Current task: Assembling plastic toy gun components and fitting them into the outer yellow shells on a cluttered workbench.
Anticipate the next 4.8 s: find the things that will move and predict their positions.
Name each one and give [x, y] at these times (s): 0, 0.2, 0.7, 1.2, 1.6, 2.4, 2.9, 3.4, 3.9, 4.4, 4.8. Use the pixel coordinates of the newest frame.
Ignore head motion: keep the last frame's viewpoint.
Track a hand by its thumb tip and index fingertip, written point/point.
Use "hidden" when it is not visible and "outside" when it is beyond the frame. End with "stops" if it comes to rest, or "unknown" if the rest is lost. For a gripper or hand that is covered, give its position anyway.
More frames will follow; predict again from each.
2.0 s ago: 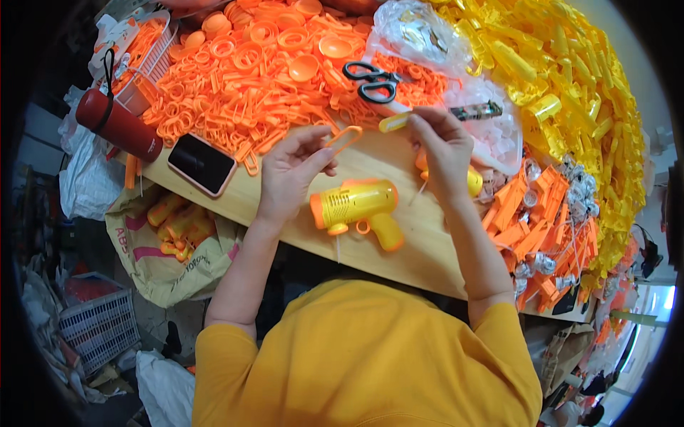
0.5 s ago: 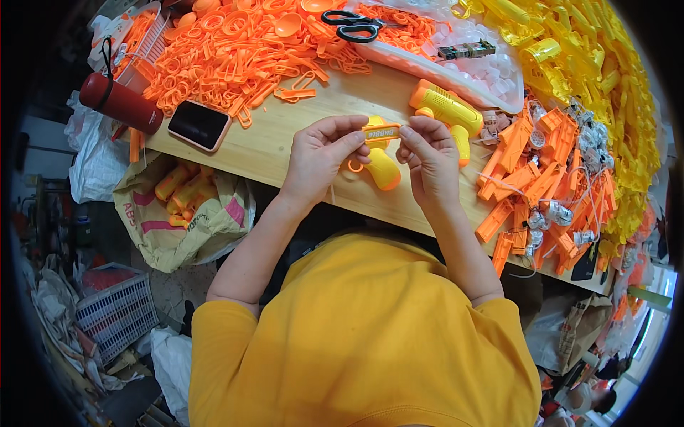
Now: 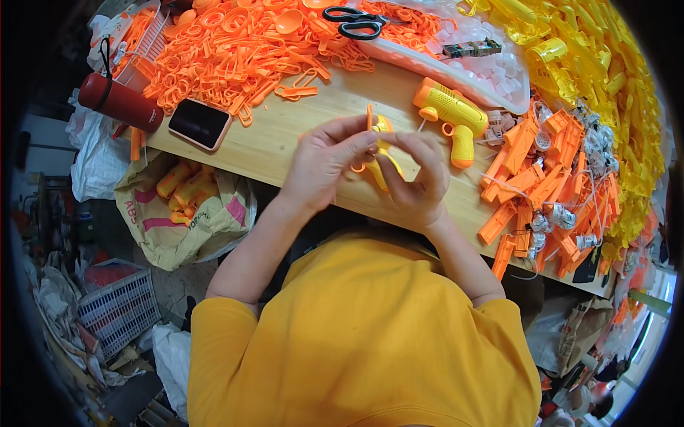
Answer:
yellow toy bubble gun: [376, 153] [376, 153] [370, 143] [365, 146] [352, 144] [326, 139] [313, 139] stops
yellow toy bubble gun: [455, 111] [455, 111] [455, 111] [455, 111] [455, 111] [444, 106] [404, 120] [405, 129] stops
orange oval frame: [371, 124] [355, 124] [369, 131] [363, 134] [356, 133] [325, 131] stops
yellow Bubble label: [374, 127] [355, 124] [369, 131] [363, 134] [358, 133] [325, 131] stops
orange oval frame: hidden hidden hidden hidden hidden hidden hidden [336, 69] [271, 48] [278, 47] [281, 45]
left hand: [365, 129]/[374, 119] [354, 135]/[354, 116] [357, 139]/[355, 135] [353, 137]/[355, 121] [349, 137]/[354, 119] [319, 160]/[328, 111] [349, 75]/[349, 64] [324, 67]/[322, 66] [276, 49]/[273, 48] [280, 49]/[282, 41] [282, 47]/[281, 42]
right hand: [386, 153]/[402, 132] [389, 134]/[399, 106] [384, 134]/[376, 114] [372, 129]/[373, 118] [374, 130]/[375, 119] [440, 116]/[455, 95] [411, 135]/[419, 109] [421, 51]/[423, 35] outside outside outside

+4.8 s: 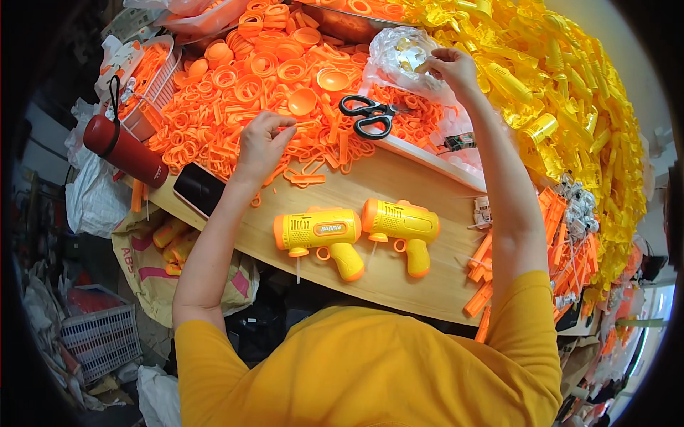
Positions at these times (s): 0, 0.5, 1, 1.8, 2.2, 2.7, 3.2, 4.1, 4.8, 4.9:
orange oval frame: [293, 126] [295, 127] [294, 129] [293, 132] [292, 135] [290, 136] [291, 137] [314, 122] [366, 154] [367, 150]
yellow Bubble label: [421, 67] [417, 66] [415, 62] [419, 65] [422, 65] [423, 64] [420, 61] [388, 92] [380, 154] [379, 153]
left hand: [294, 129]/[293, 122] [292, 130]/[294, 123] [292, 135]/[293, 126] [290, 139]/[291, 131] [290, 141]/[290, 133] [289, 142]/[289, 135] [288, 141]/[288, 135] [306, 123]/[317, 116] [363, 148]/[364, 157] [362, 145]/[361, 153]
right hand: [429, 57]/[431, 55] [426, 56]/[429, 59] [426, 57]/[429, 59] [426, 59]/[428, 64] [432, 56]/[431, 64] [432, 58]/[430, 63] [428, 60]/[427, 57] [407, 90]/[401, 91] [399, 157]/[389, 143] [400, 157]/[388, 142]

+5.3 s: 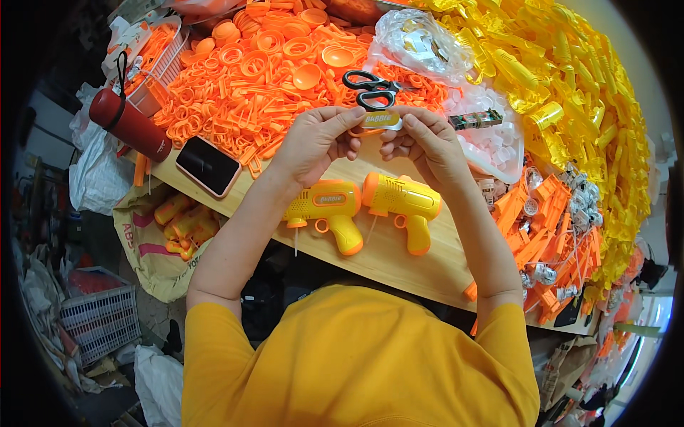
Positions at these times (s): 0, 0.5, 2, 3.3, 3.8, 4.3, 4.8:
orange oval frame: [367, 117] [339, 97] [389, 190] [405, 205] [427, 188] [425, 196] [419, 194]
yellow Bubble label: [379, 118] [350, 97] [411, 194] [406, 206] [426, 189] [425, 196] [419, 194]
left hand: [355, 109]/[364, 119] [321, 92]/[328, 98] [368, 189]/[373, 176] [388, 203]/[395, 192] [415, 196]/[423, 182] [418, 200]/[422, 192] [411, 198]/[420, 187]
right hand: [410, 118]/[388, 109] [411, 95]/[402, 90] [430, 195]/[424, 188] [429, 207]/[423, 191] [440, 189]/[445, 181] [427, 205]/[434, 183] [430, 194]/[433, 186]

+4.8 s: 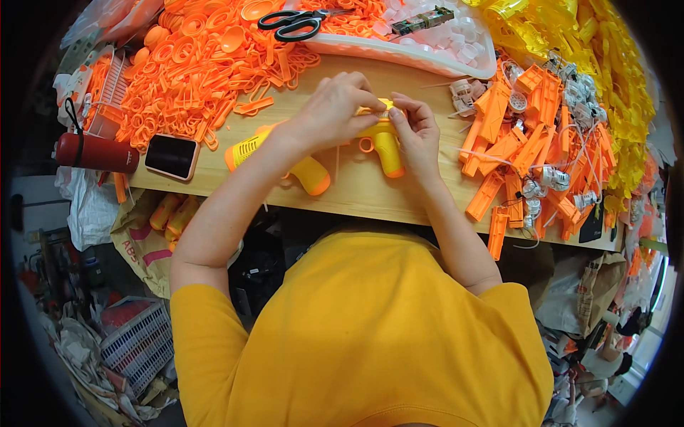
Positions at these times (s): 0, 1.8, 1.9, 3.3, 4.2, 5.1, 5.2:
yellow toy bubble gun: [267, 145] [287, 154] [288, 153] [278, 140] stops
yellow toy bubble gun: [381, 122] [374, 136] [375, 136] [362, 145] stops
orange oval frame: hidden hidden hidden hidden [229, 72] [323, 103] [333, 107]
yellow Bubble label: hidden hidden hidden hidden outside [336, 100] [338, 105]
left hand: [371, 118]/[378, 105] [286, 160]/[327, 113] [283, 162]/[324, 119] [264, 65]/[261, 52] [224, 76]/[224, 72] [297, 109]/[304, 95] [304, 113]/[311, 100]
right hand: [395, 110]/[395, 101] [380, 144]/[382, 110] [382, 146]/[385, 111] [316, 142]/[307, 92] outside [357, 100]/[356, 82] [359, 108]/[359, 90]

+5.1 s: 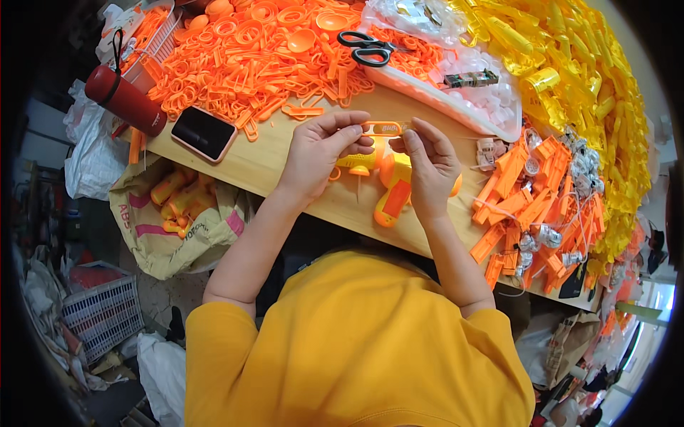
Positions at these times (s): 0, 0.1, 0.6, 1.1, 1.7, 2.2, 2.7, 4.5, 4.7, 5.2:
yellow toy bubble gun: [353, 159] [353, 159] [353, 159] [353, 159] [353, 159] [325, 157] [315, 159] [307, 155] [304, 151] [307, 157]
orange oval frame: [381, 129] [388, 137] [394, 152] [388, 159] [331, 138] [329, 145] [317, 152] [314, 150] [312, 147] [315, 151]
yellow Bubble label: [391, 130] [393, 137] [394, 152] [389, 159] [331, 139] [329, 145] [317, 152] [314, 150] [312, 147] [315, 151]
left hand: [357, 127]/[365, 117] [361, 133]/[369, 123] [368, 145]/[375, 134] [364, 149]/[371, 139] [320, 148]/[328, 130] [323, 149]/[329, 138] [310, 155]/[315, 143] [310, 155]/[313, 137] stops
right hand: [410, 136]/[412, 119] [410, 143]/[412, 127] [414, 156]/[411, 138] [411, 151]/[412, 140] [351, 131]/[361, 115] [351, 141]/[347, 133] [340, 144]/[339, 138] [340, 145]/[337, 140] [339, 144]/[337, 138] [340, 147]/[342, 132]

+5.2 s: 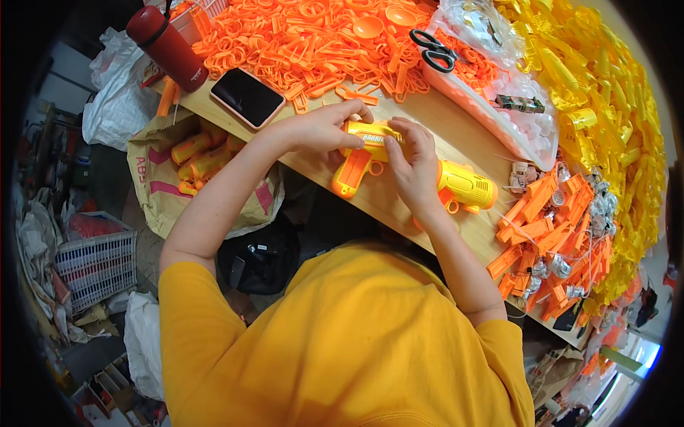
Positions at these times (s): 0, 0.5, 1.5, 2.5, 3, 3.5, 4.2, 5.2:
yellow toy bubble gun: [370, 143] [388, 127] stops
yellow toy bubble gun: [456, 185] [453, 183] [439, 172] stops
orange oval frame: [373, 139] [371, 122] stops
yellow Bubble label: [373, 139] [371, 122] stops
orange oval frame: hidden hidden [340, 80] [443, 106] [448, 144] [449, 151] [447, 159] [445, 165]
yellow Bubble label: hidden hidden [487, 33] [456, 107] [449, 146] [451, 153] [448, 159] [445, 166]
left hand: [361, 144]/[368, 125] [361, 79]/[353, 74] [332, 78]/[342, 70] [424, 93]/[431, 86] [431, 129]/[437, 122] [433, 137]/[440, 131] [432, 143]/[437, 136] [434, 149]/[439, 146]
right hand: [391, 140]/[395, 126] [458, 200]/[471, 166] [481, 40]/[487, 42] [470, 124]/[471, 113] [463, 161]/[463, 146] [467, 171]/[465, 157] [465, 173]/[463, 159] [461, 180]/[463, 166]

